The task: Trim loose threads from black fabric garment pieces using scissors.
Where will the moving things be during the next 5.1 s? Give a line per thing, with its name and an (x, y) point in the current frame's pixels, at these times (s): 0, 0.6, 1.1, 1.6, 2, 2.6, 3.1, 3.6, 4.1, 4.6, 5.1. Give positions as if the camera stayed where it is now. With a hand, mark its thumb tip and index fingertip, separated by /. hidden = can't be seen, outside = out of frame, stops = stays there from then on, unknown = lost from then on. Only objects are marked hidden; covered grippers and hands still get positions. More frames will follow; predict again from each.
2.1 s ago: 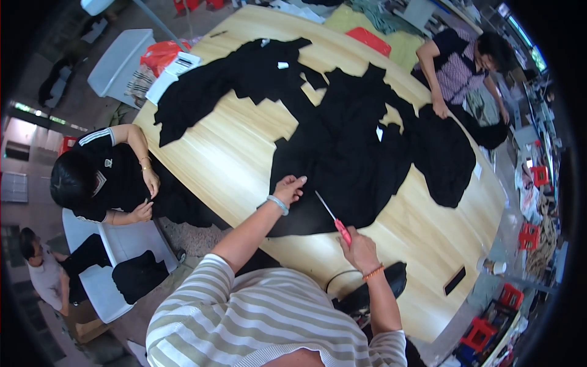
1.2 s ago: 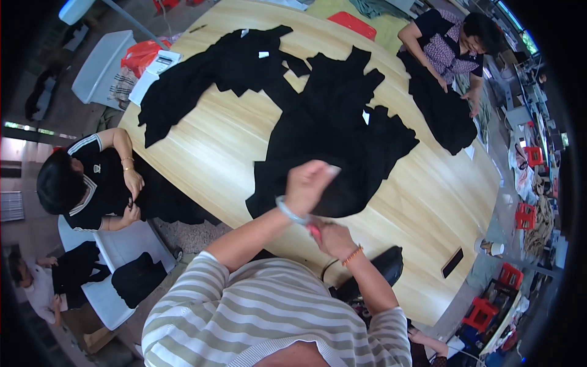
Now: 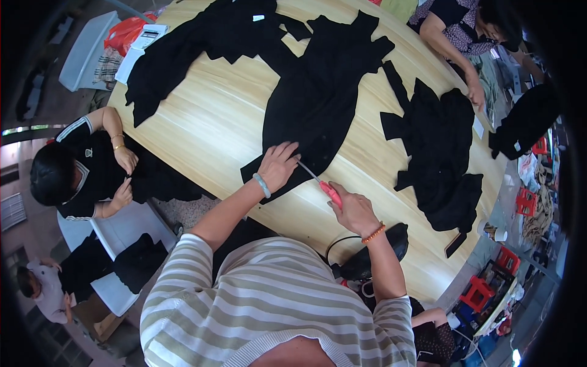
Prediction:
red-handled cutting tool: (323, 184) (333, 171) (344, 165) (353, 170) (345, 181) (355, 175) (343, 189) (324, 153) (469, 183) (385, 140) (362, 133)
black garment: (314, 96) (314, 96) (314, 96) (320, 90) (312, 95) (304, 91) (298, 81) (344, 109) (401, 139) (435, 149) (435, 149)
black garment: (200, 35) (200, 35) (200, 35) (200, 35) (200, 35) (200, 35) (200, 35) (200, 35) (200, 35) (210, 38) (289, 112)
left hand: (293, 167)/(299, 157) (296, 162)/(304, 151) (310, 155)/(318, 141) (317, 161)/(316, 148) (305, 159)/(308, 154) (311, 155)/(313, 138) (283, 155)/(267, 124) (362, 198)/(367, 185) (221, 83)/(206, 65) (212, 60)/(205, 39) (326, 157)/(334, 131)
right hand: (332, 205)/(333, 185) (340, 195)/(343, 179) (348, 185)/(354, 172) (355, 190)/(360, 177) (350, 202)/(356, 191) (360, 196)/(364, 184) (350, 208)/(353, 196) (334, 167)/(330, 159) (458, 179)/(470, 177) (381, 155)/(396, 133) (360, 151)/(369, 126)

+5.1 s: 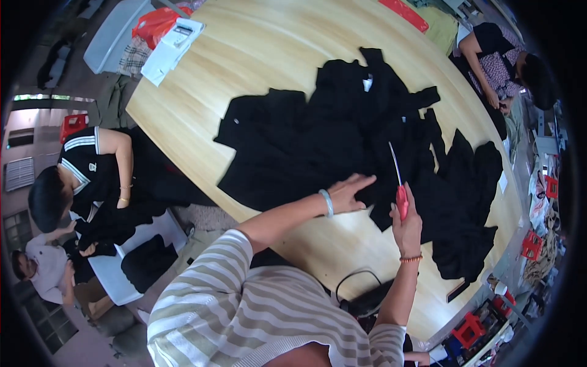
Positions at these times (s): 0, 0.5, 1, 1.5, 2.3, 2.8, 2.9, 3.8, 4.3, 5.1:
red-handled cutting tool: (401, 190) (371, 193) (379, 206) (376, 227) (365, 258) (357, 256) (360, 248) (358, 237) (355, 231) (348, 231)
black garment: (330, 151) (346, 192) (347, 195) stops
black garment: (266, 119) (297, 156) (285, 151) stops
left hand: (360, 205)/(372, 179) (277, 189)/(278, 166) (320, 218)/(320, 203) (327, 227)/(317, 211) (332, 208)/(328, 209) (315, 212)/(313, 210) (318, 215)/(312, 206) (307, 171)/(311, 177) (318, 174)/(316, 183) (314, 200)/(316, 198)
right hand: (395, 207)/(409, 184) (370, 209)/(377, 188) (378, 223)/(384, 202) (376, 245)/(381, 225) (373, 276)/(374, 261) (366, 276)/(366, 261) (368, 267)/(368, 251) (364, 254)/(365, 237) (361, 249)/(363, 231) (357, 252)/(360, 238)

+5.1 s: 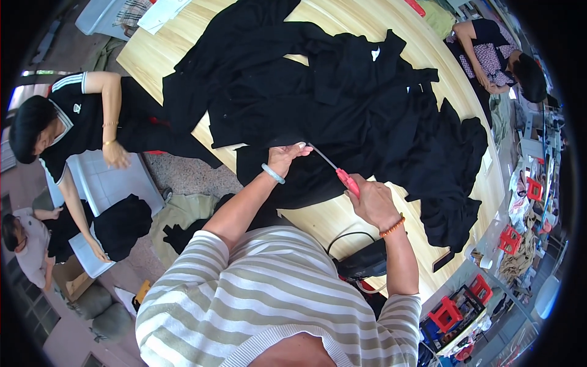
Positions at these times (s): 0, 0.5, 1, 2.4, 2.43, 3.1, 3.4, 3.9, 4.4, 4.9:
red-handled cutting tool: (339, 172) (336, 169) (335, 171) (307, 183) (305, 182) (332, 179) (334, 177) (383, 176) (371, 161) (449, 182)
black garment: (338, 139) (338, 140) (336, 142) (336, 142) (336, 142) (336, 142) (345, 142) (372, 142) (400, 156) (428, 161)
black garment: (273, 96) (273, 96) (273, 96) (273, 96) (273, 96) (273, 96) (273, 96) (273, 96) (273, 96) (316, 106)
left hand: (302, 144)/(304, 142) (299, 142)/(301, 142) (291, 141)/(293, 144) (262, 138)/(277, 142) (262, 138)/(277, 142) (275, 158)/(275, 159) (285, 181)/(274, 145) (330, 156)/(321, 144) (378, 241)/(391, 209) (284, 168)/(273, 142)
right hand: (349, 195)/(352, 180) (345, 190)/(348, 177) (344, 190)/(346, 175) (324, 196)/(326, 184) (322, 198)/(324, 185) (341, 199)/(343, 185) (346, 197)/(348, 184) (382, 200)/(385, 185) (371, 182)/(376, 176) (436, 191)/(435, 191)

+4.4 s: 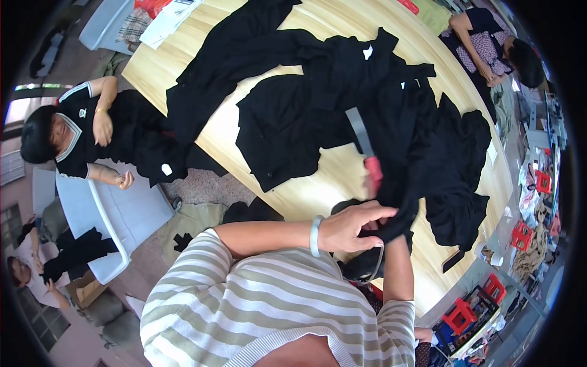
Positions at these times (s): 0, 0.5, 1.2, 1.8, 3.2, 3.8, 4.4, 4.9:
red-handled cutting tool: (371, 161) (452, 176) (338, 168) (320, 186) (312, 161) (303, 154) (292, 142) (286, 150)
black garment: (396, 151) (430, 156) (436, 156) stops
black garment: (312, 110) (312, 110) (309, 108) (312, 105) (294, 101) stops
left hand: (377, 238)/(390, 206) (286, 173)/(274, 148) (271, 143)/(284, 141) (284, 154)/(284, 157) (261, 106)/(259, 108) (261, 126)/(255, 127) (255, 124)/(253, 124) (252, 126)/(252, 125)
right hand: (372, 181)/(376, 175) (439, 186)/(438, 187) (346, 188)/(344, 162) (337, 204)/(334, 183) (322, 179)/(320, 160) (314, 170)/(312, 154) (304, 161)/(304, 148) (300, 166)/(299, 151)

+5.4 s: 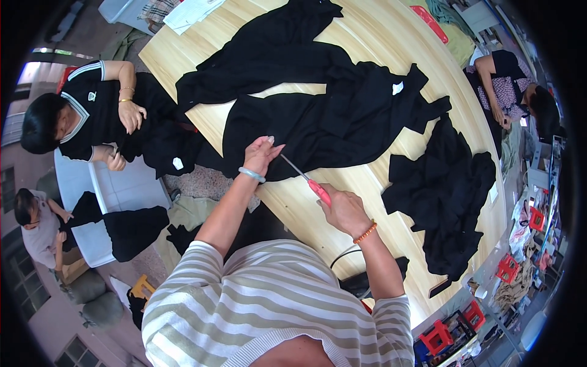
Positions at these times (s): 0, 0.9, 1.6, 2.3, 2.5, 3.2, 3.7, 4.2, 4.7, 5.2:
red-handled cutting tool: (312, 183) (319, 205) (453, 145) (421, 180) (398, 171) (345, 122) (401, 131) (366, 216) (359, 186) (345, 198)
black garment: (327, 127) (337, 122) (427, 162) (447, 192) stops
black garment: (264, 58) (264, 58) (264, 58) (268, 56) (310, 85) (331, 142) (351, 158) (346, 159) (329, 168) (324, 163)
left hand: (270, 138)/(270, 139) (280, 154)/(276, 130) (445, 245)/(446, 230) (264, 97)/(259, 74) (321, 151)/(327, 129) (290, 206)/(299, 200) (329, 200)/(332, 193) (336, 192)/(344, 175) (307, 191)/(308, 166) (302, 176)/(305, 162)
right hand: (324, 202)/(323, 186) (330, 219)/(328, 207) (417, 215)/(426, 206) (410, 194)/(430, 177) (391, 188)/(408, 165) (347, 143)/(356, 121) (393, 147)/(399, 142) (373, 234)/(374, 220) (363, 205)/(365, 187) (354, 216)/(354, 201)

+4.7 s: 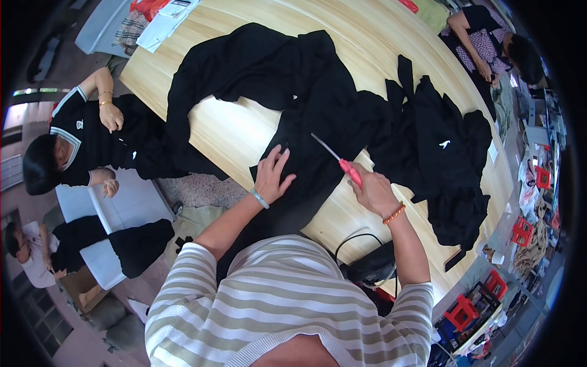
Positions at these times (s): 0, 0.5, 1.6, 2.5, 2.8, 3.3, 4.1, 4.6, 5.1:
red-handled cutting tool: (343, 163) (331, 177) (306, 189) (333, 179) (324, 111) (322, 100) (391, 112) (356, 189) hidden
black garment: (312, 151) (307, 147) (314, 130) (315, 143) (309, 149) (298, 146) (342, 124) (332, 104) (351, 118)
left hand: (295, 179)/(290, 153) (287, 164)/(287, 150) (273, 158)/(276, 153) (289, 176)/(289, 157) (271, 170)/(268, 161) (257, 163)/(256, 158) (296, 182)/(299, 178) (326, 158)/(321, 137) (354, 153)/(354, 144)
right hand: (351, 182)/(350, 163) (343, 194)/(341, 179) (328, 204)/(328, 196) (343, 198)/(345, 187) (319, 134)/(335, 126) (313, 120)/(327, 119) (380, 126)/(386, 128) (358, 205)/(369, 200) (328, 190)/(331, 177)

